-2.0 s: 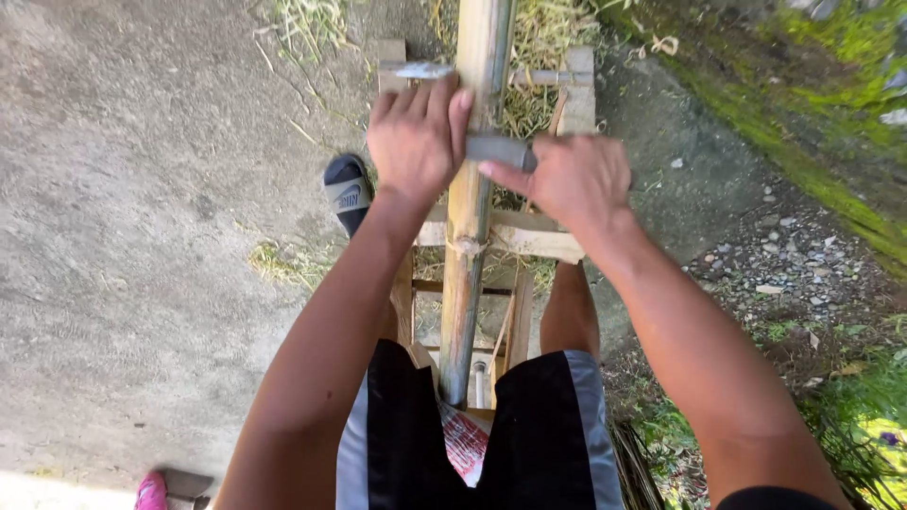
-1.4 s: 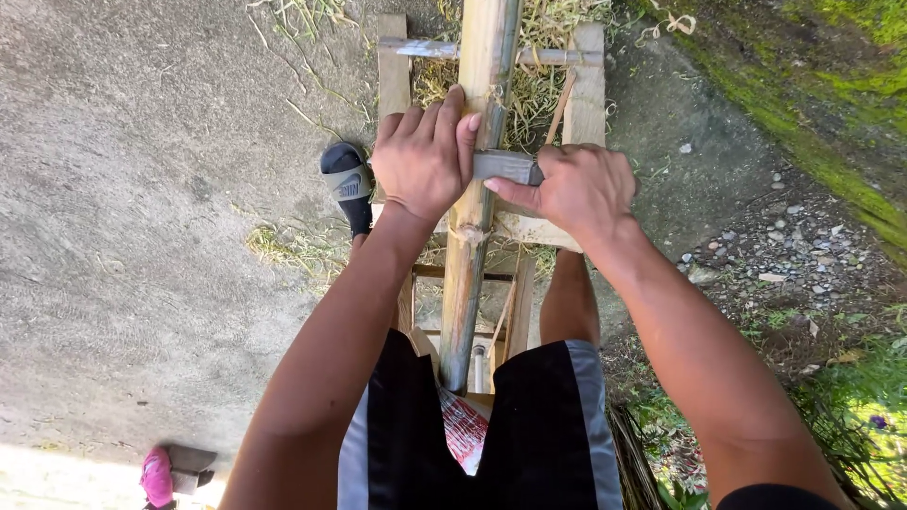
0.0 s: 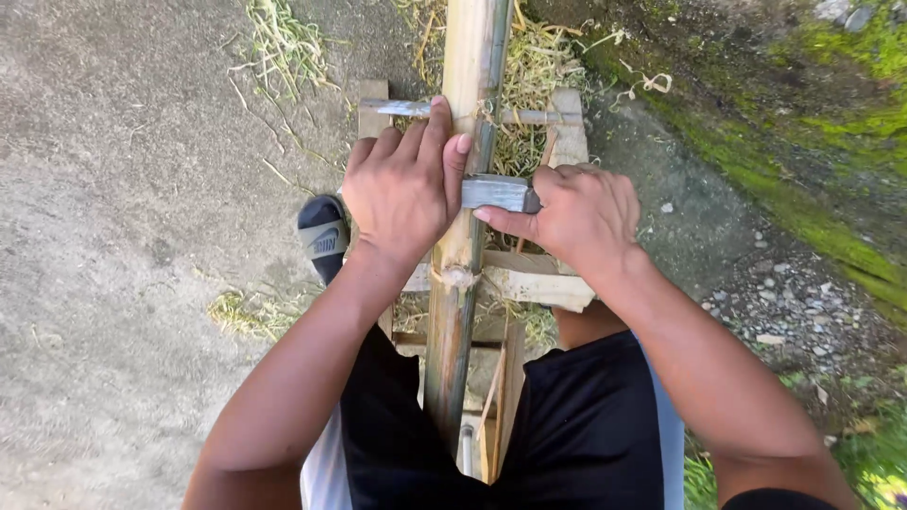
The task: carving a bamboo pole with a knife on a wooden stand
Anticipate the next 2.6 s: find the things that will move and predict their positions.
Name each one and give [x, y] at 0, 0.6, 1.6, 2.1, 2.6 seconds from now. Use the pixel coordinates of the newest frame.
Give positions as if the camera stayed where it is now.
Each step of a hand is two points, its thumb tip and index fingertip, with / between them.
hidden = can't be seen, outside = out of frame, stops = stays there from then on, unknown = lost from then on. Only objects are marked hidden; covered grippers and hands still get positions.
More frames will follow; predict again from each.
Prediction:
long steel knife: [493, 193] [489, 203] [500, 211] [501, 206] [506, 142]
left hand: [461, 134]/[439, 97] [460, 154]/[441, 118] [471, 141]/[442, 89] [471, 145]/[437, 103] [483, 67]/[448, 48]
right hand: [478, 222]/[550, 201] [481, 232]/[535, 204] [480, 226]/[557, 232] [482, 233]/[557, 233] [479, 174]/[556, 177]

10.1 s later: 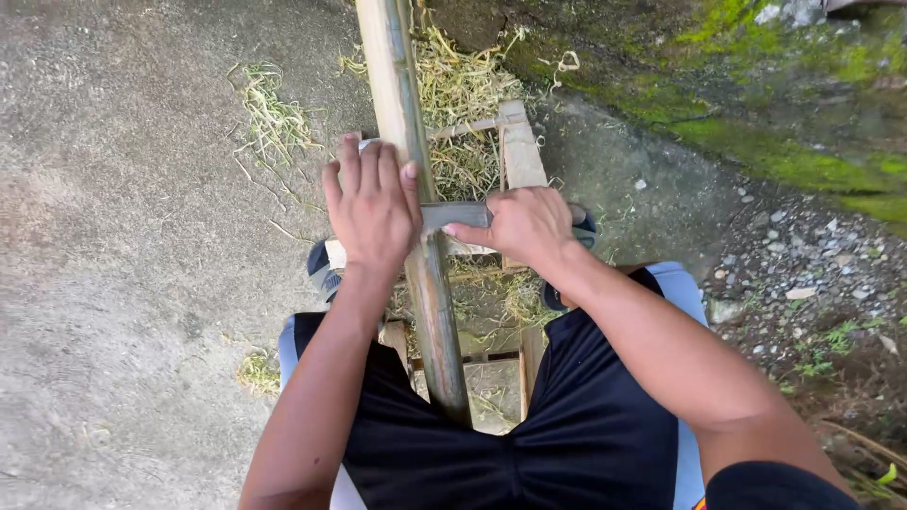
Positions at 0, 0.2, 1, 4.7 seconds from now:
long steel knife: [453, 215] [446, 197] [453, 194] [467, 146]
left hand: [411, 164]/[387, 144] [396, 137]/[383, 116] [406, 123]/[390, 102] [435, 64]/[409, 37]
right hand: [449, 235]/[505, 225] [443, 219]/[501, 217] [446, 212]/[504, 212] [463, 169]/[520, 177]

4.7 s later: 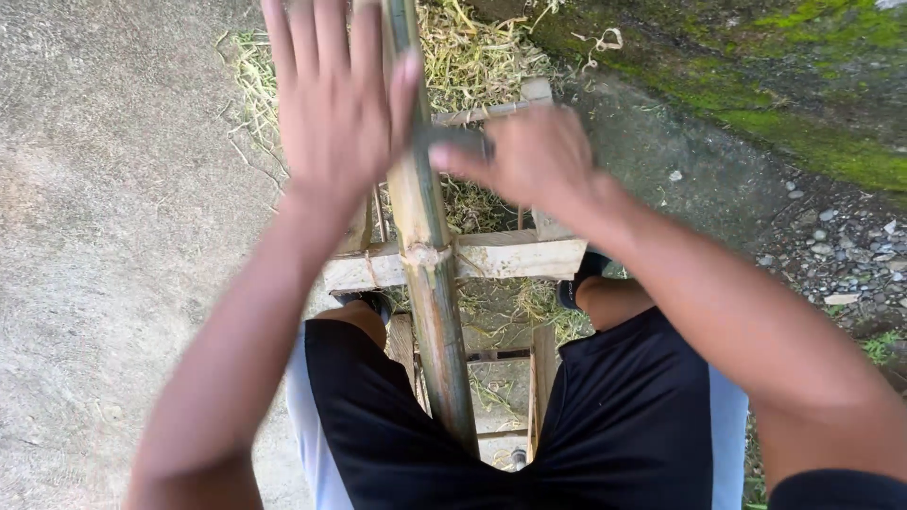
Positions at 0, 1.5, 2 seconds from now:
long steel knife: [451, 142] [460, 193] [470, 197]
left hand: [401, 42]/[365, 3] [398, 130]/[377, 124] [406, 145]/[376, 113]
right hand: [448, 167]/[518, 171] [454, 228]/[514, 205] [470, 235]/[532, 223]

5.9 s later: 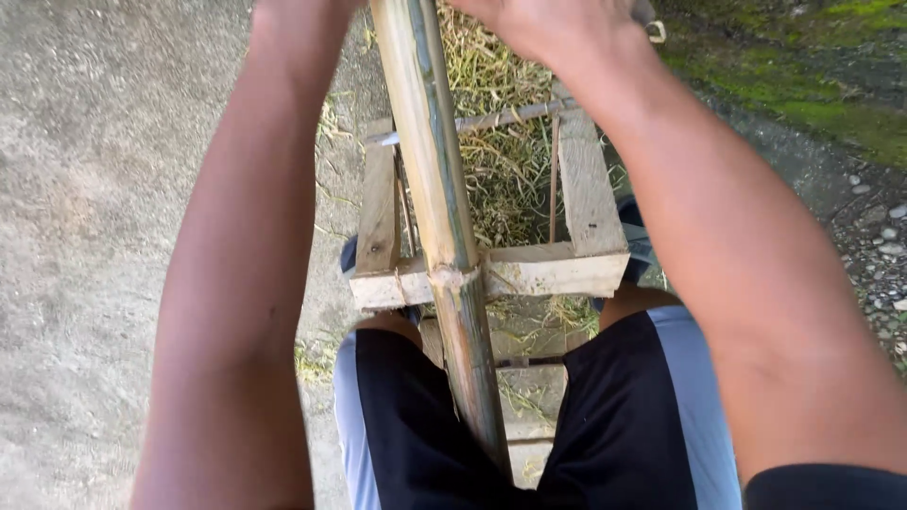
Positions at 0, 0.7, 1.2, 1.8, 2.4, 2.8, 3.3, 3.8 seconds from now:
long steel knife: hidden hidden hidden [484, 263] [472, 317] [479, 329] [490, 331] [481, 284]

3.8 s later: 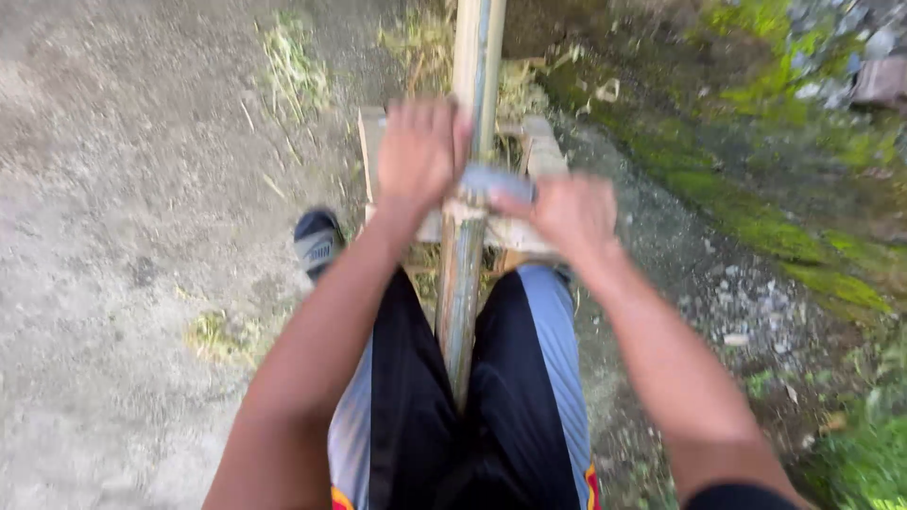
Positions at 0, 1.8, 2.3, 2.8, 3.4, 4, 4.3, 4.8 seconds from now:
long steel knife: [495, 181] hidden [523, 30] [490, 235] [492, 187] [494, 220] [492, 215] [493, 158]

